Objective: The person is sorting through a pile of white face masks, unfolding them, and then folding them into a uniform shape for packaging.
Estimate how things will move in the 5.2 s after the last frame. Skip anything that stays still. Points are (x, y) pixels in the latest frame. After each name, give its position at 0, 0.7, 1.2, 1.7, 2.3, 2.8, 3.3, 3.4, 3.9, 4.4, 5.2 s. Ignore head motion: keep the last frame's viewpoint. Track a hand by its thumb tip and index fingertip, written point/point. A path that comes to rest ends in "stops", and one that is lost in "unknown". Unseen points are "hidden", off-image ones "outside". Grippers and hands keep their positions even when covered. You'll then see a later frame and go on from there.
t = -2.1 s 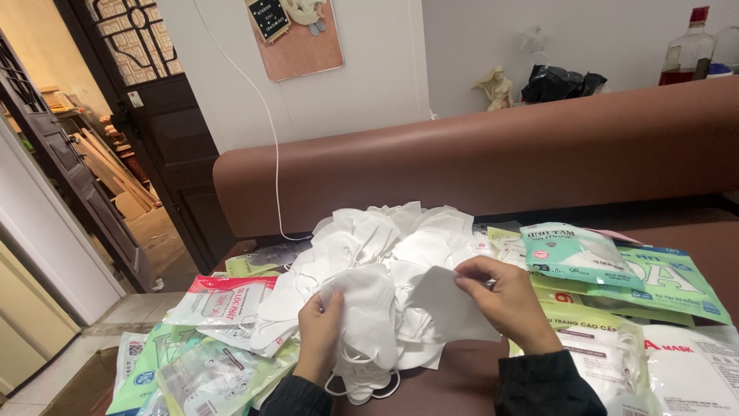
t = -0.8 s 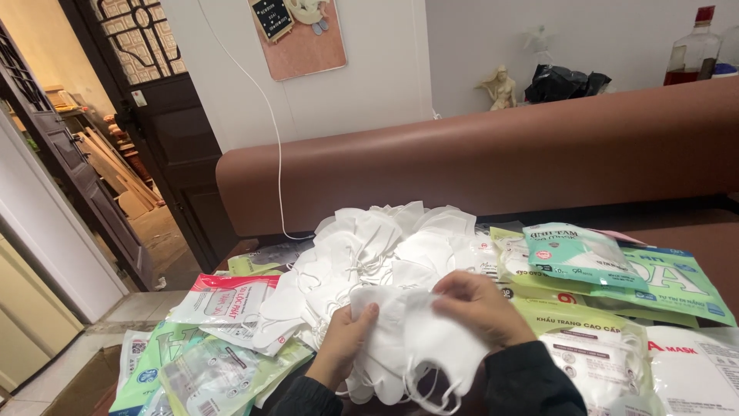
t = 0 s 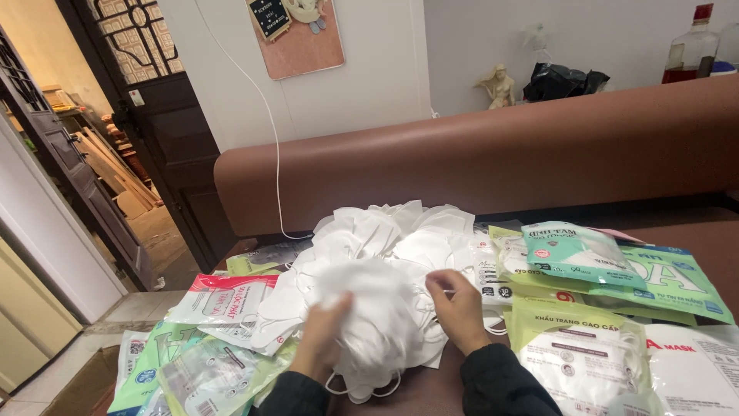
stack of white face masks: (372, 321) (326, 292) (387, 312) (384, 312) (376, 307) (330, 292) (349, 297) (381, 307) (355, 303) (360, 305) (346, 298)
white face mask: (418, 295) (426, 269) (402, 307) hidden hidden hidden hidden hidden hidden hidden hidden
white face mask: hidden hidden hidden hidden hidden (401, 315) (426, 284) (404, 295) hidden hidden hidden
white face mask: hidden hidden hidden hidden hidden hidden hidden hidden (411, 306) (386, 293) hidden
left hand: (351, 296)/(353, 297) (312, 285)/(307, 280) (366, 290)/(379, 295) (367, 300)/(371, 299) (364, 294)/(367, 298) (323, 286)/(265, 269) (338, 290)/(343, 281) (355, 286)/(355, 283) (336, 296)/(335, 286) (359, 294)/(359, 282) (326, 300)/(338, 285)
right hand: (425, 283)/(422, 281) (449, 273)/(445, 271) (424, 282)/(419, 274) (418, 302)/(419, 289) (409, 292)/(409, 287) (394, 327)/(410, 297) (450, 268)/(452, 268) (434, 274)/(434, 274) (405, 325)/(414, 324) (386, 302)/(383, 299) (422, 295)/(420, 314)

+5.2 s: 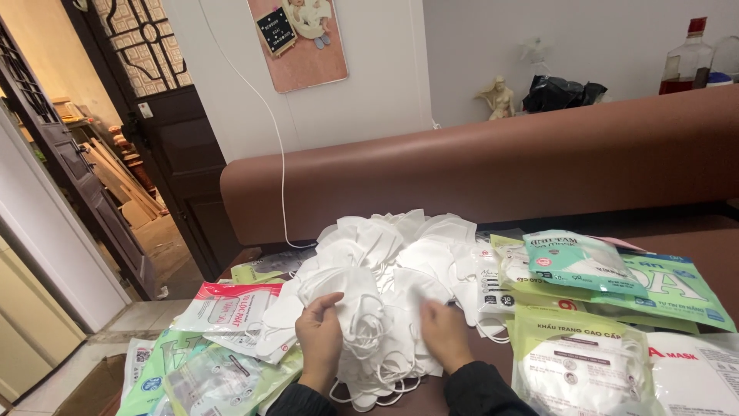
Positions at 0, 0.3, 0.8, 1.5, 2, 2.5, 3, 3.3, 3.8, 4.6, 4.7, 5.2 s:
stack of white face masks: (350, 306) (372, 312) (329, 292) (336, 295) (338, 292) (375, 320) (378, 326) (363, 311) (365, 319) (385, 324) (386, 324) (385, 314)
white face mask: (418, 303) (395, 302) hidden hidden hidden hidden hidden hidden hidden hidden hidden hidden
white face mask: hidden hidden (397, 330) (404, 336) (410, 336) (421, 337) (422, 304) (367, 314) hidden hidden hidden hidden
white face mask: hidden hidden hidden hidden hidden hidden hidden hidden (417, 343) (391, 320) (392, 321) hidden
left hand: (330, 308)/(342, 293) (377, 299)/(366, 290) (313, 298)/(292, 281) (316, 314)/(330, 299) (324, 313)/(338, 299) (355, 321)/(369, 303) (362, 303)/(369, 312) (338, 298)/(343, 301) (344, 305)/(348, 306) (363, 303)/(374, 313) (366, 305)/(373, 310) (364, 301)/(372, 299)
right hand: (424, 304)/(422, 322) (404, 298)/(406, 281) (376, 362)/(380, 320) (416, 337)/(409, 334) (429, 320)/(447, 303) (427, 321)/(435, 318) (430, 291)/(430, 282) (383, 338)/(371, 324) (412, 338)/(421, 326) (413, 297)/(412, 303) stops

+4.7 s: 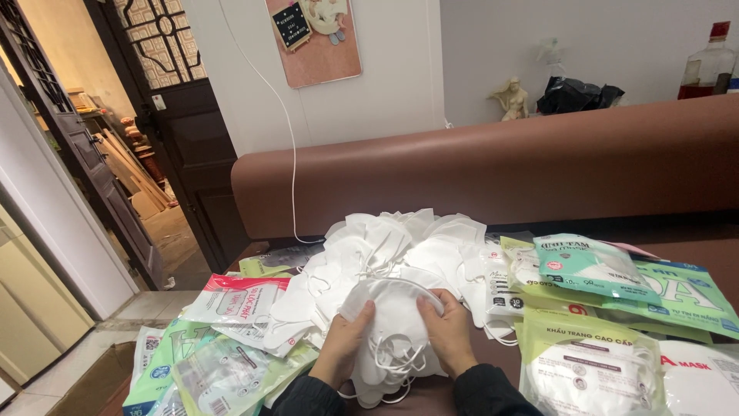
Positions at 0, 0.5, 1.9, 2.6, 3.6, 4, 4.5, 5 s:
stack of white face masks: (393, 321) (392, 311) (376, 290) (384, 330) (369, 320) (357, 312) (376, 317) (363, 312)
white face mask: hidden hidden (435, 322) (393, 314) hidden hidden hidden hidden
white face mask: hidden hidden hidden hidden (414, 331) (426, 293) (380, 311) hidden
left hand: (374, 301)/(380, 306) (372, 297)/(379, 296) (370, 285)/(368, 270) (362, 287)/(383, 307) (351, 311)/(361, 297) (346, 300)/(352, 292) (360, 304)/(360, 305) (347, 298)/(348, 297)
right hand: (418, 297)/(418, 301) (417, 296)/(417, 297) (445, 330)/(457, 308) (411, 322)/(408, 292) (416, 324)/(424, 314) (455, 288)/(454, 288) (414, 320)/(430, 301) (415, 329)/(421, 320)

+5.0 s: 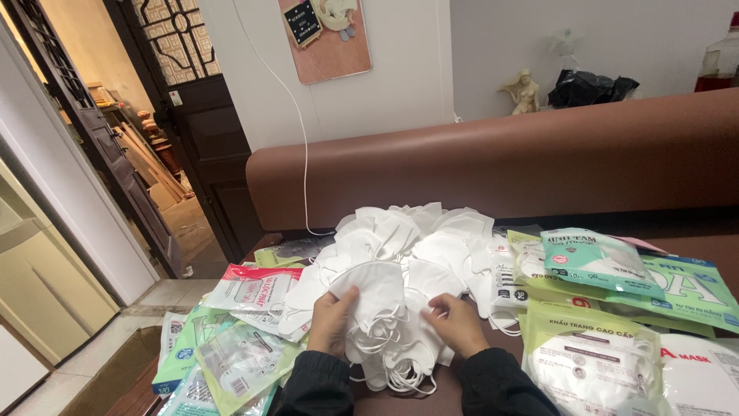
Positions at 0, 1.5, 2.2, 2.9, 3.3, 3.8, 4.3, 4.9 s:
stack of white face masks: (372, 300) (385, 305) (380, 304) (385, 323) (396, 319) (388, 311) (377, 301) (388, 310)
white face mask: (420, 329) (429, 339) (432, 329) (408, 311) (402, 313) hidden hidden hidden
white face mask: hidden hidden hidden hidden hidden (428, 345) (443, 274) (417, 309)
left hand: (356, 287)/(357, 286) (366, 292)/(368, 291) (362, 289)/(362, 290) (379, 298)/(384, 294) (377, 285)/(383, 304) (368, 292)/(367, 292) (359, 287)/(358, 290) (366, 275)/(380, 293)
right hand: (422, 318)/(428, 309) (437, 328)/(438, 326) (442, 326)/(444, 313) (428, 302)/(422, 300) (422, 303)/(421, 310) (427, 333)/(434, 320) (473, 272)/(477, 264) (434, 293)/(432, 280)

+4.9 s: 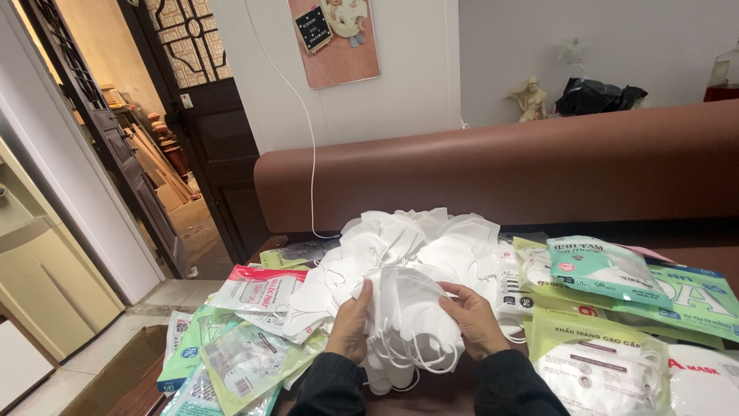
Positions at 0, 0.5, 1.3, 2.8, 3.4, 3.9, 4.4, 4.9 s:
stack of white face masks: (393, 314) (387, 310) (405, 313) (355, 286) (356, 288) (360, 290) (364, 303) (390, 310)
white face mask: (421, 314) (437, 301) (410, 311) hidden hidden hidden hidden hidden
white face mask: hidden hidden hidden (398, 318) (432, 294) (432, 296) (439, 283) (394, 304)
left hand: (372, 280)/(385, 298) (377, 290)/(377, 295) (383, 288)/(384, 291) (338, 289)/(336, 275) (339, 286)/(339, 273) (345, 293)/(346, 278) (350, 298)/(351, 284) (374, 302)/(354, 276)
right hand: (439, 299)/(437, 286) (454, 289)/(455, 278) (432, 296)/(443, 303) (388, 334)/(401, 291) (447, 333)/(418, 294) (435, 310)/(439, 296) (456, 289)/(458, 286) (430, 307)/(451, 287)

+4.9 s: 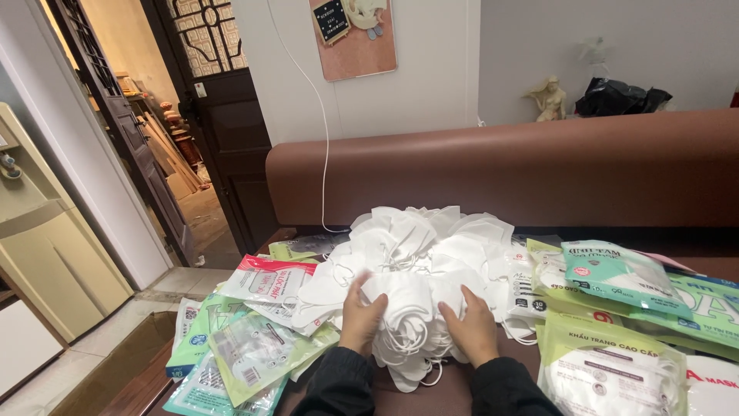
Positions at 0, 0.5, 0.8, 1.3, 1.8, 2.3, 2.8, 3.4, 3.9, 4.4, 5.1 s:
stack of white face masks: (401, 306) (388, 308) (399, 309) (399, 304) (400, 304) (386, 304) (390, 305) (377, 298) (395, 303) (390, 299) (403, 294)
white face mask: (450, 295) (455, 276) (426, 283) (443, 264) (404, 293) hidden hidden hidden hidden hidden hidden
white face mask: hidden hidden hidden hidden (455, 288) (441, 287) (392, 302) hidden hidden hidden hidden
white face mask: hidden hidden hidden hidden hidden hidden (462, 287) (460, 279) (402, 295) hidden hidden
white face mask: hidden hidden hidden hidden hidden hidden hidden hidden (464, 295) (462, 295) (415, 288)
left hand: (385, 297)/(365, 271) (366, 300)/(374, 287) (385, 280)/(388, 288) (381, 292)/(367, 275) (382, 287)/(387, 291) (366, 302)/(377, 287) (374, 288)/(375, 298) (362, 286)/(365, 287) (386, 295)/(381, 296) (371, 290)/(367, 285) (399, 287)/(393, 292)
right hand: (440, 305)/(462, 286) (473, 288)/(484, 273) (453, 287)/(460, 277) (471, 278)/(478, 277) (429, 297)/(429, 299) (455, 296)/(459, 308) (416, 308)/(417, 302) (461, 306)/(458, 297) (402, 335)/(393, 305) (462, 316)/(465, 317) (404, 316)/(406, 294)

